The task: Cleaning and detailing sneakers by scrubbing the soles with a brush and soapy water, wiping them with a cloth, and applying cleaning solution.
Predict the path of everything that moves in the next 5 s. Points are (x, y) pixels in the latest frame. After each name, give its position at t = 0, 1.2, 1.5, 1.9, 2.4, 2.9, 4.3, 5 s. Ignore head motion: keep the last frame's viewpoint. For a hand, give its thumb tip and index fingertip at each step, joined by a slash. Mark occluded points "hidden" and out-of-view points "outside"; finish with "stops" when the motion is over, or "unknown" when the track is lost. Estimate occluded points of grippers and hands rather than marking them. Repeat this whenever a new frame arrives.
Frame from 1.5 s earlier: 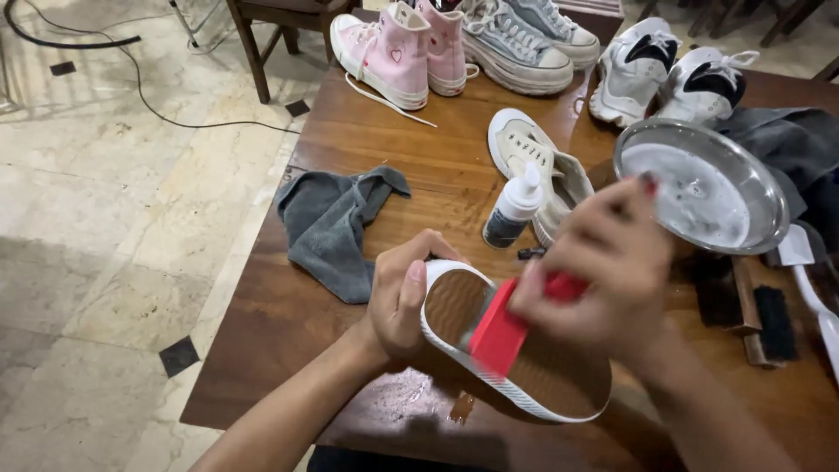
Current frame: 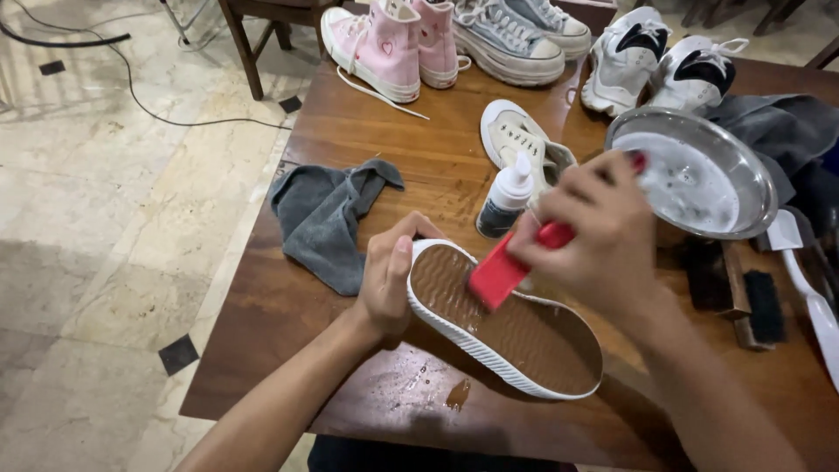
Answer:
cream sneaker with brown sole: (505, 324) (373, 328) (383, 307) (398, 310) (401, 305) (388, 291) (418, 207) (457, 246)
red scrub brush with black grip: (544, 241) (606, 330) (606, 330) (606, 330) (606, 330) (606, 330) (606, 330) (739, 183)
gray cloth: (328, 219) (365, 185) (393, 197) (348, 246) (318, 219) (416, 289) (362, 214) (362, 214)
left hand: (408, 238)/(439, 255) (244, 156)/(314, 197) (252, 147)/(337, 183) (294, 158)/(368, 188) (292, 171)/(346, 210) (288, 172)/(362, 202) (364, 182)/(448, 187) (412, 208)/(492, 228)
right hand: (524, 218)/(542, 223) (352, 225)/(370, 174) (418, 202)/(419, 189) (354, 298)/(357, 282) (309, 185)/(330, 173) (414, 267)/(428, 253) (512, 297)/(510, 268) (732, 206)/(759, 186)

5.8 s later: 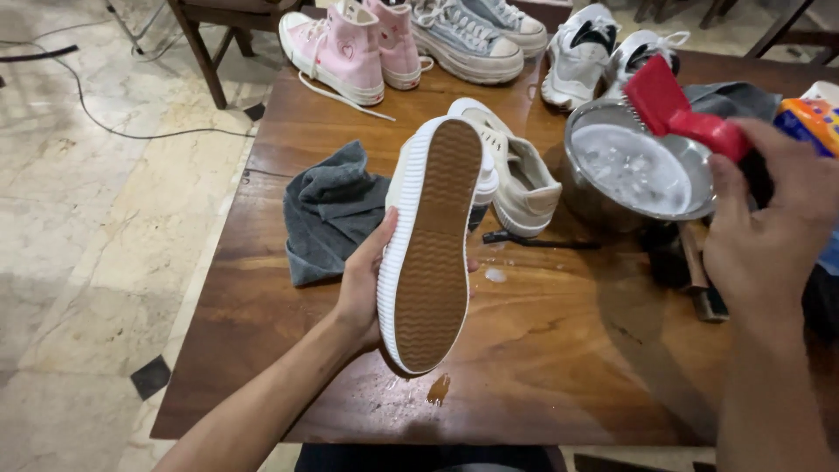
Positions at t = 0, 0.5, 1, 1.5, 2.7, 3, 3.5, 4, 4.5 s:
cream sneaker with brown sole: (427, 243) (414, 225) (426, 228) (420, 228) (415, 228) stops
red scrub brush with black grip: (701, 127) (517, 250) (531, 267) (556, 245) (566, 252) (557, 250) (547, 290) (530, 291) (561, 262)
left hand: (395, 214)/(457, 230) (383, 206)/(434, 208) (438, 290)/(431, 220) (438, 291)/(431, 225) (427, 291)/(434, 232) (425, 282)/(435, 230) (426, 295)/(436, 235) (426, 293)/(434, 231) (425, 286)/(419, 207)
right hand: (719, 155)/(734, 121) (517, 260)/(547, 235) (520, 271)/(552, 260) (540, 244)/(572, 240) (541, 244)/(577, 245) (532, 243)/(567, 242) (514, 281)/(554, 271) (500, 283)/(539, 273) (533, 251)/(572, 250)

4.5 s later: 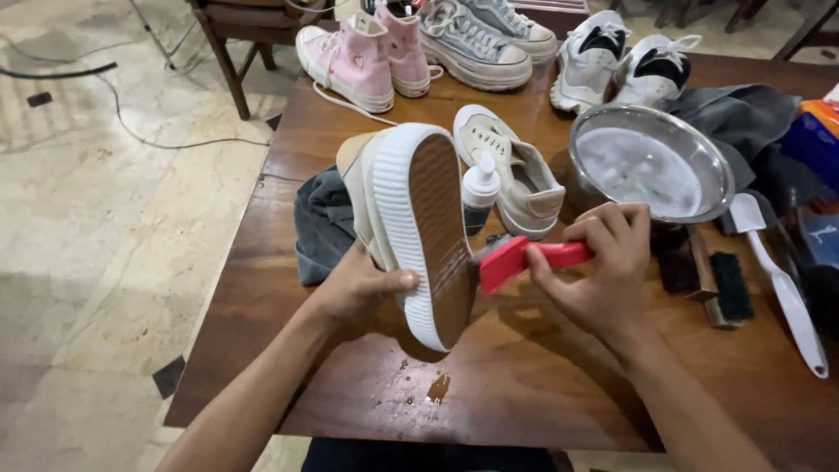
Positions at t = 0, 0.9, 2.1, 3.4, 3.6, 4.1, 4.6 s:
cream sneaker with brown sole: (412, 229) (413, 227) (411, 228) (296, 164) (314, 173) (348, 187) (349, 197)
red scrub brush with black grip: (548, 256) (506, 311) (512, 281) (524, 289) stops
gray cloth: (324, 226) (324, 226) (324, 226) (393, 195) (340, 204) (367, 204) (368, 224)
left hand: (424, 283)/(420, 207) (424, 284)/(415, 205) (418, 289)/(412, 212) (257, 164)/(297, 132) (304, 163)/(328, 127) (336, 177)/(339, 142) (334, 175)/(358, 141)
right hand: (532, 249)/(570, 248) (486, 310)/(526, 297) (494, 276)/(526, 268) (408, 173)/(415, 162) (341, 190)/(353, 177) (362, 190)/(373, 167) (375, 197)/(384, 179)

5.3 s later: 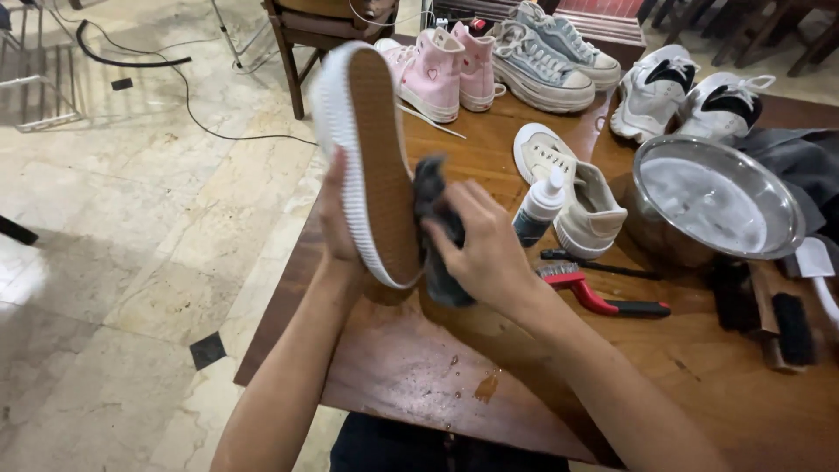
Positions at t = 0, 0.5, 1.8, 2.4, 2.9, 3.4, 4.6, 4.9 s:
cream sneaker with brown sole: (368, 164) (385, 173) (376, 170) (370, 168) (373, 168) (439, 201) (552, 282) (550, 245)
gray cloth: (439, 233) (446, 243) (429, 189) (429, 198) (435, 262) (468, 314) stops
left hand: (344, 160)/(382, 138) (332, 152)/(412, 152) (370, 169)/(395, 131) (349, 159)/(383, 131) (336, 158)/(388, 134) (442, 177)/(419, 172) (510, 327)/(497, 268) (516, 294)/(498, 244)
right hand: (425, 224)/(435, 210) (453, 211)/(446, 188) (441, 177)/(448, 159) (436, 165)/(441, 153) (470, 204)/(453, 175) (496, 271)/(502, 227) (521, 344)/(539, 279) (559, 284)/(612, 210)

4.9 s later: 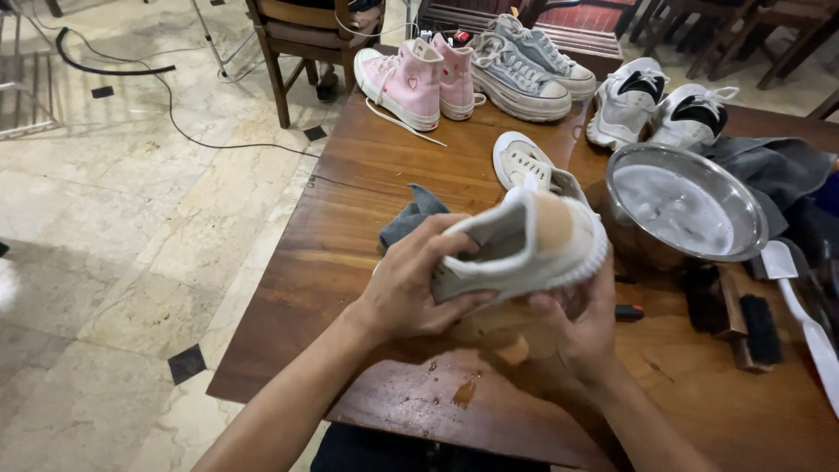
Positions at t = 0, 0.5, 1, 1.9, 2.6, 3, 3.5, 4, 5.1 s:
cream sneaker with brown sole: (524, 249) (442, 227) (428, 237) (452, 259) (401, 221) (412, 218) (423, 227) (424, 227) (484, 275)
white pump bottle of cleaner: (531, 184) (516, 215) (541, 230) (531, 239) (500, 210) stops
black toothbrush: (592, 271) (592, 271) (592, 271) (592, 271) (592, 271) (592, 271) (563, 265) (585, 246) (727, 161)
left hand: (492, 298)/(473, 248) (460, 203)/(439, 204) (436, 196)/(423, 204) (467, 218)/(451, 228) (402, 177)/(395, 188) (409, 176)/(411, 182) (421, 184)/(423, 194) (424, 185)/(425, 193) (480, 247)/(481, 244)
right hand: (535, 288)/(585, 214) (505, 245)/(552, 193) (519, 252)/(550, 194) (508, 257)/(526, 204) (478, 212)/(521, 171) (579, 314)/(578, 295) (591, 283)/(587, 275) (609, 259)/(605, 254) (756, 203)/(744, 187)

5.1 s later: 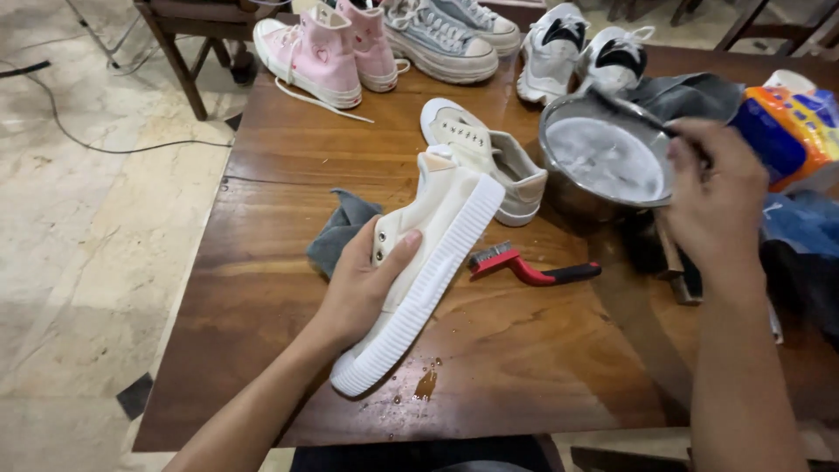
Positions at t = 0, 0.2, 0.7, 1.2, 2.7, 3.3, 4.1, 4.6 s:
cream sneaker with brown sole: (422, 265) (420, 266) (392, 231) (375, 234) (374, 240) (377, 240) (384, 240) (388, 237)
black toothbrush: (642, 118) (607, 162) (437, 256) (505, 271) (548, 280) (490, 319) (461, 300) (483, 282)
left hand: (413, 237)/(416, 231) (409, 236)/(406, 244) (381, 259)/(346, 235) (392, 252)/(320, 188) (396, 248)/(344, 192) (400, 250)/(357, 192) (403, 258)/(371, 212) (412, 268)/(366, 202)
right hand: (676, 149)/(664, 134) (616, 175)/(610, 173) (467, 282)/(505, 242) (476, 257)/(507, 236) (471, 271)/(500, 252) (464, 281)/(490, 255) (469, 275)/(496, 249) (475, 248)/(498, 231)

